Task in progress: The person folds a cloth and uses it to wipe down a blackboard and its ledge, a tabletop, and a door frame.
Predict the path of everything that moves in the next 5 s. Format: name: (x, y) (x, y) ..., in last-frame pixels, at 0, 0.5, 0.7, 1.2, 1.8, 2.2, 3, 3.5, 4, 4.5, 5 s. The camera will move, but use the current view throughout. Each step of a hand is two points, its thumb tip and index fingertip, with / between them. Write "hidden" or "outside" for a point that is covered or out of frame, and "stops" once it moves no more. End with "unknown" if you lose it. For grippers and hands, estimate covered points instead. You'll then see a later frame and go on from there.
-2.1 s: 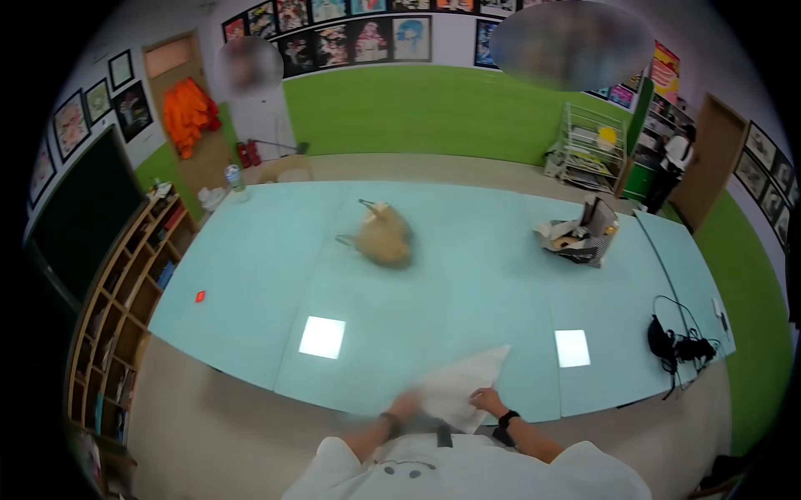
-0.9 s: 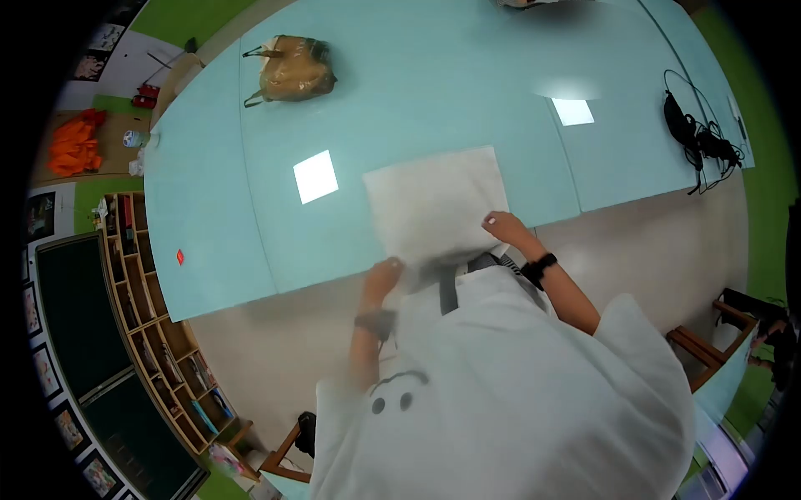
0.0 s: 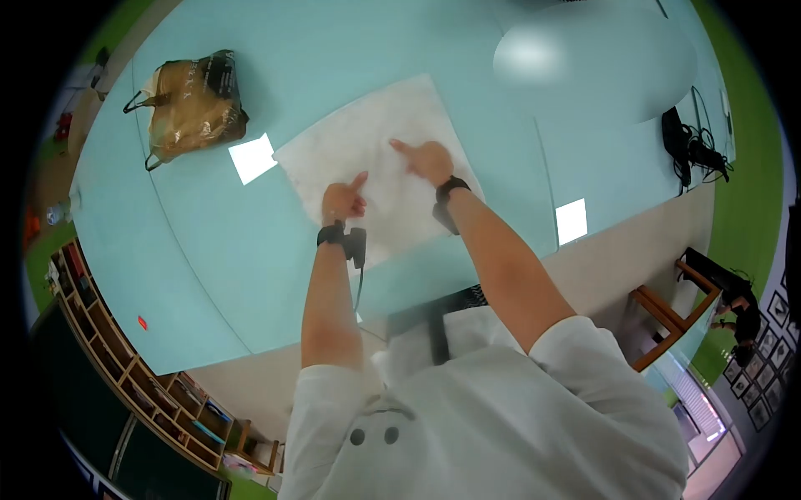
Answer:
white cloth: (379, 169) (379, 180) (388, 200) (473, 258) (494, 174) (492, 157) (344, 300) (236, 353) (200, 345) (190, 358) (167, 365)
left hand: (365, 172)/(360, 203) (369, 179)/(360, 209) (373, 186)/(370, 211) (460, 275)/(453, 298) (485, 148)/(466, 169) (483, 143)/(466, 167) (337, 309)/(347, 326) (236, 361)/(251, 368) (202, 353)/(216, 362) (194, 364)/(204, 371) (169, 367)/(173, 372)
right hand: (393, 143)/(414, 172) (395, 154)/(415, 178) (406, 166)/(421, 186) (501, 268)/(504, 290) (529, 132)/(530, 157) (520, 126)/(524, 152) (356, 285)/(382, 295) (225, 341)/(243, 340) (183, 325)/(199, 325) (181, 354)/(195, 354) (161, 359)/(172, 365)

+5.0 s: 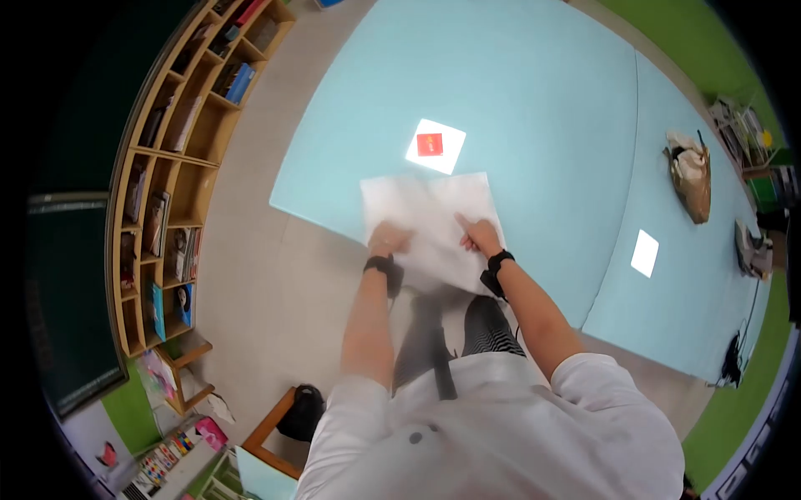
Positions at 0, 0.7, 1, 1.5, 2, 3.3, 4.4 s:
white cloth: (432, 229) (413, 133) (417, 128) (406, 162) (328, 185) (457, 228) (366, 231)
small red square packet: (429, 144) (422, 94) stops
left hand: (416, 233)/(404, 243) (403, 118)/(391, 123) (406, 113)/(394, 117) (393, 149)/(385, 166) (310, 182)/(304, 191) (435, 225)/(423, 236) (335, 238)/(332, 249)
right hand: (458, 215)/(466, 243) (437, 120)/(448, 141) (443, 121)/(450, 141) (433, 151)/(433, 175) (349, 188)/(341, 213) (492, 238)/(478, 248) (407, 222)/(399, 238)

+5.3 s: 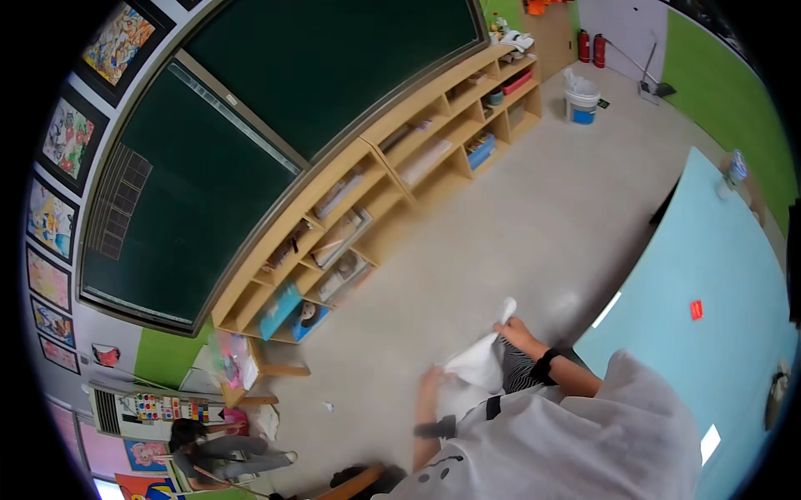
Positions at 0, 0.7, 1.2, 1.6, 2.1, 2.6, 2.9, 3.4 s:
white cloth: (476, 360) (454, 173) (436, 123) (407, 92) (328, 42) (252, 6) (256, 14) (298, 49)
left hand: (441, 370)/(448, 371) (415, 179)/(429, 171) (425, 122)/(434, 122) (396, 115)/(400, 113) (304, 71)/(304, 67) (226, 19)/(227, 12) (228, 30)/(223, 25) (269, 63)/(271, 66)
right hand: (495, 326)/(499, 331) (474, 167)/(472, 171) (441, 104)/(441, 110) (416, 72)/(417, 70) (344, 17)/(341, 15) outside (258, 1)/outside (307, 41)/(307, 37)

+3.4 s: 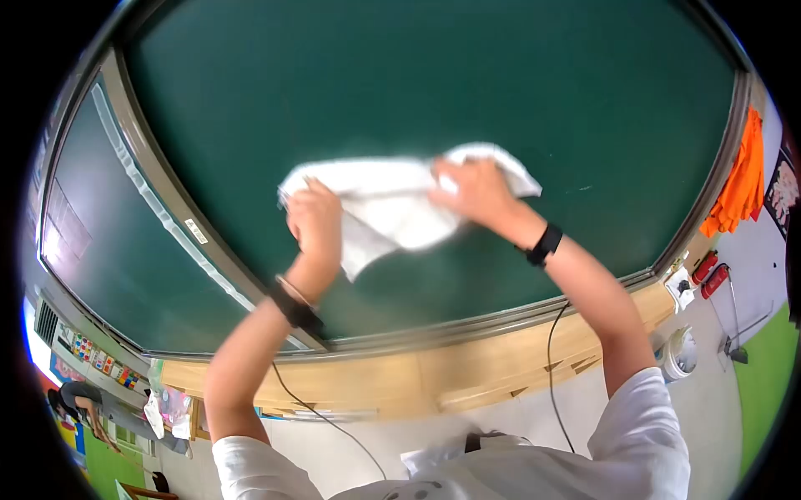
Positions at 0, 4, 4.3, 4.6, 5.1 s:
white cloth: (394, 200) (444, 231) (472, 243) (506, 267) (496, 122)
left hand: (304, 189)/(305, 203) (424, 293)/(421, 293) (436, 324)/(434, 323) (442, 322)/(446, 323) (457, 198)/(444, 211)
right hand: (431, 194)/(439, 176) (435, 179)/(437, 175) (471, 249)/(471, 240) (519, 249)/(517, 247) (448, 31)/outside

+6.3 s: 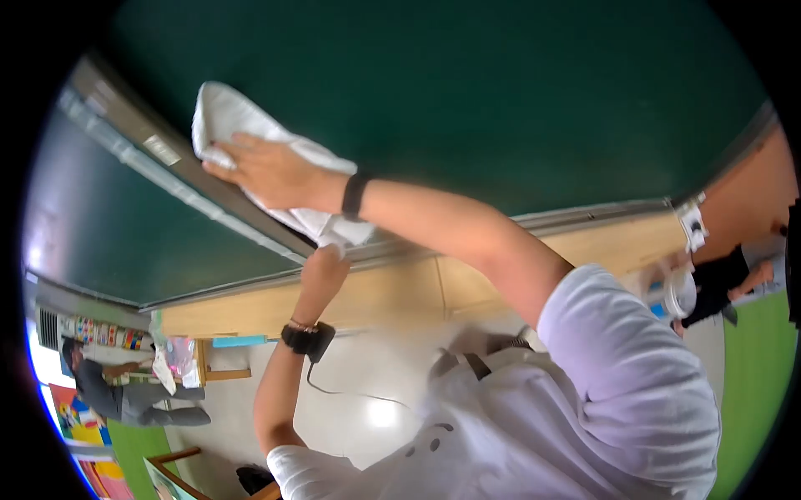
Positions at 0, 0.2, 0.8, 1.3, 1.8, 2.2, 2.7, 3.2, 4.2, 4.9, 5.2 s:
white cloth: (275, 160) (327, 209) (518, 256) (611, 241) (514, 290) (421, 315) (596, 254) (637, 239) (531, 271) (659, 235) (641, 242)
left hand: (347, 260)/(332, 265) (372, 292)/(363, 295) (514, 318)/(502, 315) (595, 289)/(587, 291) (477, 335)/(472, 343) (383, 341)/(381, 344) (584, 277)/(584, 258) (634, 257)/(632, 238) (516, 300)/(520, 280) (662, 245)/(667, 238) (641, 252)/(644, 247)
right hand: (243, 180)/(209, 167) (298, 212)/(272, 202) (502, 239)/(489, 226) (602, 229)/(608, 211) (513, 285)/(513, 260) (435, 309)/(423, 295) (606, 261)/(613, 249) (642, 234)/(646, 226) (537, 286)/(541, 267) (664, 242)/(672, 246) (646, 253)/(647, 249)

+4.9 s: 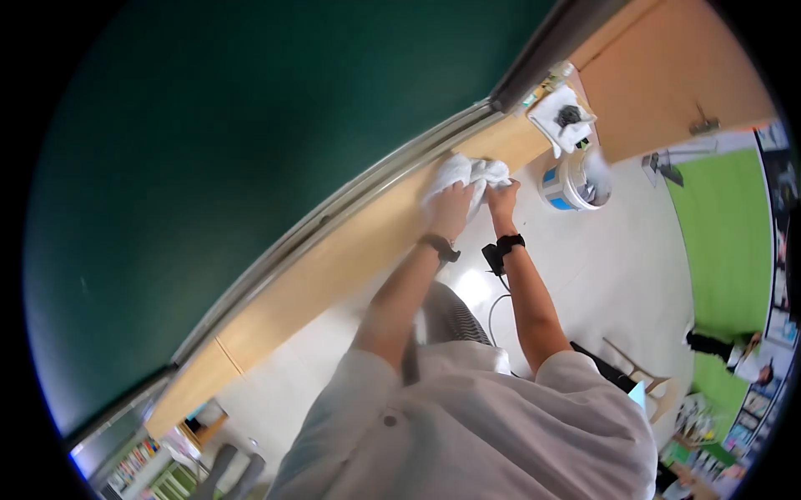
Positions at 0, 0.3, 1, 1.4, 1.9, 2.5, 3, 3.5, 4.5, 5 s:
white cloth: (466, 181) (422, 215) (314, 295) (336, 332) (397, 463) outside outside outside outside outside
left hand: (464, 205)/(474, 190) (413, 242)/(419, 230) (265, 372)/(258, 366) (343, 354)/(334, 331) (377, 451)/(383, 442) outside outside outside outside outside
right hand: (485, 183)/(507, 180) (444, 221)/(448, 209) (355, 283)/(368, 275) (374, 334)/(380, 317) (402, 473)/(410, 467) outside outside outside outside outside

